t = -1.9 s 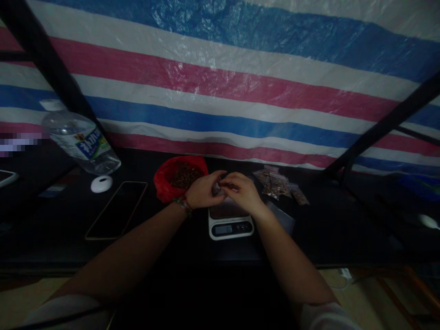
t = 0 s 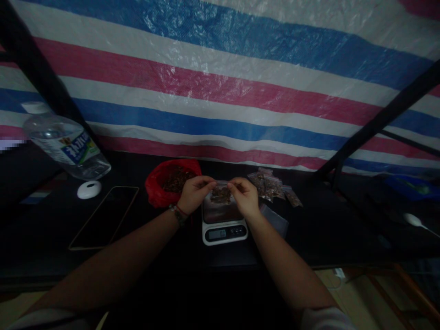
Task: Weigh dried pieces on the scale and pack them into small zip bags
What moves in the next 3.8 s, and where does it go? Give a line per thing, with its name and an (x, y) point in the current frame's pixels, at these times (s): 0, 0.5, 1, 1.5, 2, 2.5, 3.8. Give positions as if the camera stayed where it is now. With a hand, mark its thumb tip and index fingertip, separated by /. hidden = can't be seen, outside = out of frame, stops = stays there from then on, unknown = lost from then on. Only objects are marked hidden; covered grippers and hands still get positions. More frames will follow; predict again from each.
small filled zip bag: (221, 193) (220, 200) (222, 195) (232, 181) (257, 177) hidden hidden
left hand: (216, 184)/(215, 185) (220, 189)/(219, 190) (216, 186)/(215, 188) (210, 181)/(211, 178) (180, 172)/(182, 175) (195, 182)/(192, 179) (165, 157)/(165, 164)
right hand: (228, 185)/(228, 186) (223, 189)/(222, 192) (228, 184)/(228, 187) (237, 180)/(235, 178) (253, 177)/(256, 169) (241, 189)/(238, 180) (204, 189)/(202, 171)

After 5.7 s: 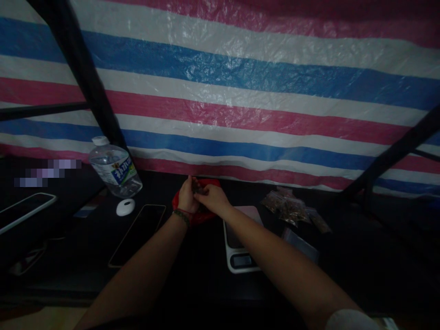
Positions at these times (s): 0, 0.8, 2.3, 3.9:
small clear cup: (199, 191) (198, 191) (199, 192) (210, 189)
right hand: (195, 197)/(199, 197) (194, 199)/(196, 196) (194, 199)/(193, 190) (208, 195)/(208, 188)

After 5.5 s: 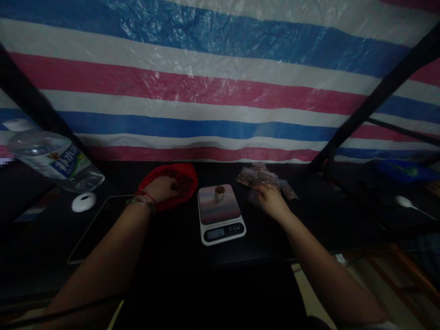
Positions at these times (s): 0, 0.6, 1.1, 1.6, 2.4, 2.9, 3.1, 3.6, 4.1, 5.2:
left hand: (179, 192)/(178, 190) (174, 190)/(178, 187) (176, 200)/(174, 194) (161, 193)/(160, 193) (183, 187)/(183, 184) (185, 186)/(187, 185) (183, 185)/(185, 184) (185, 185)/(186, 186) (184, 181)/(186, 180) (194, 189)/(196, 188)
right hand: (259, 192)/(251, 188) (248, 173)/(243, 170) (246, 173)/(240, 171) (247, 173)/(241, 170) (244, 174)/(238, 172) (241, 176)/(235, 174) (241, 176)/(234, 174) stops

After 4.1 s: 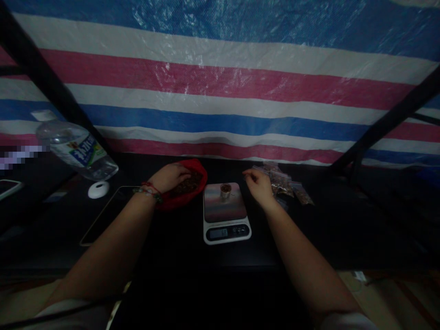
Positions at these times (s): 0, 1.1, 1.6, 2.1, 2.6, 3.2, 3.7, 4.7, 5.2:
left hand: (191, 176)/(193, 175) (200, 185)/(202, 185) (223, 211)/(229, 214) (225, 206)/(229, 205) (228, 218)/(219, 211) (206, 180)/(197, 185) (194, 185)/(194, 180) (192, 183)/(194, 180) unknown
right hand: (248, 176)/(241, 174) (247, 177)/(240, 175) (246, 177)/(240, 175) (234, 195)/(230, 186) (244, 182)/(240, 181) (252, 178)/(245, 171) (249, 179)/(243, 174) (246, 178)/(242, 176) (226, 196)/(224, 181)

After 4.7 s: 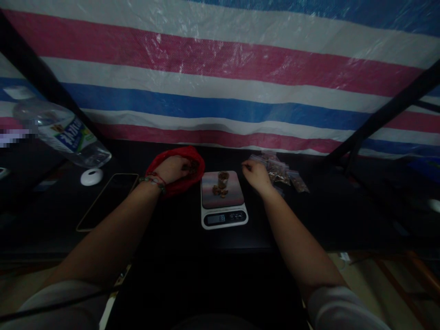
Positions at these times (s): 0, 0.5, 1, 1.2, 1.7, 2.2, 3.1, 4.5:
right hand: (244, 166)/(239, 164) (224, 183)/(222, 169) (223, 185)/(220, 170) (223, 184)/(220, 169) (221, 185)/(219, 171) (221, 184)/(220, 174) (225, 177)/(223, 169) (237, 165)/(240, 174)

